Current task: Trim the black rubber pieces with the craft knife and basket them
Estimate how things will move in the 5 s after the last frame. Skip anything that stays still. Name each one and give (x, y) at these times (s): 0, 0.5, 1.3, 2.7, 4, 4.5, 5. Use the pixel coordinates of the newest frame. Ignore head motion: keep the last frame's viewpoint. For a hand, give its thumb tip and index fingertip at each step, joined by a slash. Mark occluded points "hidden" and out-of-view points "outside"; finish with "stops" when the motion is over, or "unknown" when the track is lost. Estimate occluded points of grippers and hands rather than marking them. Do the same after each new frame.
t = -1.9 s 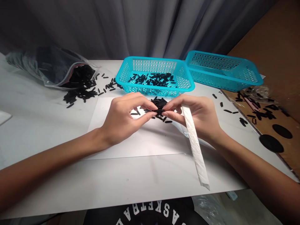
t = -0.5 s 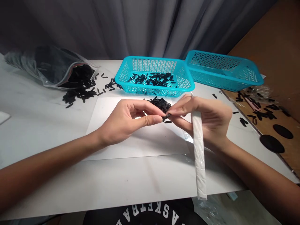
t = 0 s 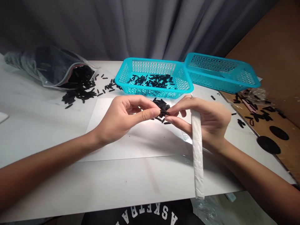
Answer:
craft knife with white wrapped handle: (197, 149) (196, 148) (203, 153) (218, 155) (220, 173) (229, 147) (230, 151)
small black rubber piece: (164, 112) (163, 111) (164, 112) (161, 112) (159, 117) (161, 114) (162, 114)
left hand: (162, 111)/(160, 114) (160, 113)/(160, 109) (161, 113)/(160, 114) (156, 112)/(154, 117) (158, 114)/(157, 121) (158, 115)/(156, 120) (158, 113)/(156, 118)
right hand: (165, 119)/(169, 117) (167, 114)/(169, 115) (166, 115)/(168, 116) (173, 108)/(162, 109) (165, 123)/(170, 137) (168, 120)/(187, 128) (168, 122)/(178, 130)

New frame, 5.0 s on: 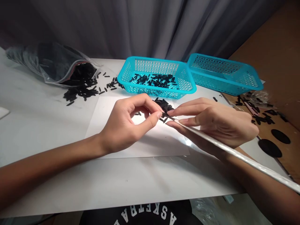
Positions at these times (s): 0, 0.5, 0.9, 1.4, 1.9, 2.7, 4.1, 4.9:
craft knife with white wrapped handle: (235, 154) (223, 135) (212, 130) (207, 147) (238, 155) (254, 152) (254, 171) (259, 157)
small black rubber piece: (165, 114) (154, 50) hidden hidden hidden hidden hidden hidden
small black rubber piece: hidden hidden hidden (161, 111) (166, 111) (167, 111) (168, 112) (173, 112)
left hand: (162, 113)/(159, 118) (149, 60)/(150, 61) (150, 117)/(150, 117) (155, 111)/(156, 113) (162, 113)/(163, 112) (167, 111)/(163, 112) (165, 113)/(166, 114) (166, 114)/(169, 127)
right hand: (172, 123)/(181, 131) (171, 103)/(170, 104) (169, 104)/(165, 105) (166, 114)/(163, 113) (175, 110)/(167, 107) (175, 121)/(185, 120) (176, 118)/(188, 130) (177, 122)/(196, 127)

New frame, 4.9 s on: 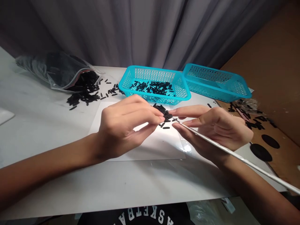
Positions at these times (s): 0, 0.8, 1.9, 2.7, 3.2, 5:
craft knife with white wrapped handle: (237, 156) (236, 161) (232, 154) (241, 152) (240, 148) (238, 166)
small black rubber piece: (167, 117) (167, 117) (166, 121) (165, 119) (166, 117) (170, 131)
left hand: (162, 119)/(165, 130) (166, 118)/(163, 119) (166, 120)/(165, 124) (168, 115)/(163, 123) (170, 113)/(165, 119) (175, 126)/(172, 131)
right hand: (172, 126)/(188, 131) (171, 127)/(183, 133) (172, 131)/(184, 143) (171, 130)/(191, 136) (170, 130)/(188, 130) (194, 106)/(197, 113)

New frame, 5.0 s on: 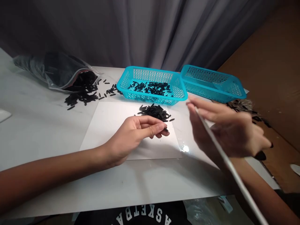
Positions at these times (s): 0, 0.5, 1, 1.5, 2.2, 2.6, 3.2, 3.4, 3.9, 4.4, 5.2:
craft knife with white wrapped handle: (229, 164) (285, 86) (287, 83) (259, 116) (222, 165) (212, 163) (192, 157) (195, 162) (208, 169) (203, 138) (168, 160)
small black rubber piece: (165, 130) (168, 125) (170, 125) (171, 123) (171, 122) (170, 123) (170, 124) (170, 124) (168, 123) (170, 99) hidden
left hand: (170, 125)/(168, 130) (168, 122)/(174, 119) (170, 120)/(177, 117) (170, 121)/(174, 117) (169, 122)/(167, 121) (165, 125)/(169, 123) (167, 128)/(170, 123) (169, 128)/(171, 124) (164, 125)/(164, 123) (131, 117)/(131, 108) (143, 134)/(144, 134)
right hand: (189, 106)/(192, 112) (241, 87)/(254, 84) (242, 84)/(257, 86) (202, 93)/(214, 91) (167, 126)/(170, 126) (170, 125)/(168, 122) (172, 124)/(171, 123) (170, 124)/(169, 124) (168, 125)/(169, 122) (173, 98)/(174, 96) (150, 136)/(149, 134)

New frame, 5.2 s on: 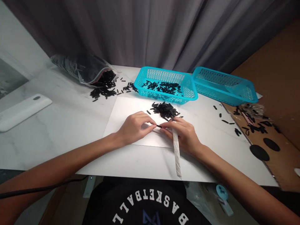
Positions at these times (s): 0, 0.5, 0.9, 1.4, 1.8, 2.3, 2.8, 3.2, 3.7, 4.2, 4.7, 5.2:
craft knife with white wrapped handle: (176, 148) (187, 151) (188, 152) (188, 153) (188, 153) (191, 155) (191, 155) (185, 147) (181, 132) (181, 136) (187, 138) (185, 140)
small black rubber piece: (159, 126) (162, 125) (162, 125) (162, 125) (162, 127) (162, 127) (163, 126) (163, 120) (162, 111) (163, 113) stops
left hand: (156, 125)/(156, 126) (158, 125)/(159, 124) (158, 125)/(159, 125) (159, 126)/(159, 126) (158, 126)/(159, 126) (158, 126)/(159, 127) (159, 127)/(159, 127) (161, 120)/(160, 121) (161, 110)/(160, 112) (161, 112)/(160, 113) (163, 113)/(162, 112) (162, 114)/(163, 113)
right hand: (162, 128)/(160, 127) (165, 126)/(164, 127) (164, 127)/(164, 128) (164, 128)/(164, 128) (164, 129)/(164, 128) (162, 130)/(162, 130) (163, 129)/(163, 128) (165, 123)/(164, 122) (165, 112)/(163, 113) (165, 114)/(164, 114) (166, 113)/(166, 118) (166, 115)/(165, 118)

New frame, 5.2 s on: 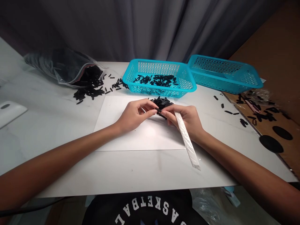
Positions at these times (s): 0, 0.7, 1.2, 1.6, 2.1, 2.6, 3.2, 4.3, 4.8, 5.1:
craft knife with white wrapped handle: (187, 139) (211, 106) (215, 113) (198, 117) (206, 112) (226, 110) (207, 115) (209, 123) (205, 118) (200, 121)
small black rubber piece: (159, 111) (160, 82) hidden hidden hidden hidden hidden hidden hidden hidden
small black rubber piece: hidden hidden (161, 111) (158, 108) stops
left hand: (157, 111)/(158, 110) (151, 110)/(150, 96) (158, 114)/(161, 111) (156, 110)/(159, 106) (155, 108)/(155, 106) (156, 108)/(154, 106) (155, 107)/(154, 106) (154, 106)/(153, 105) (155, 106)/(154, 106) (156, 107)/(155, 106)
right hand: (161, 112)/(161, 116) (166, 78)/(163, 86) (166, 98)/(160, 104) (158, 108)/(159, 111) (160, 105)/(162, 112) (185, 82)/(162, 95) (159, 108)/(165, 104) (160, 111)/(165, 111) (165, 101)/(163, 102) (159, 108)/(159, 109)

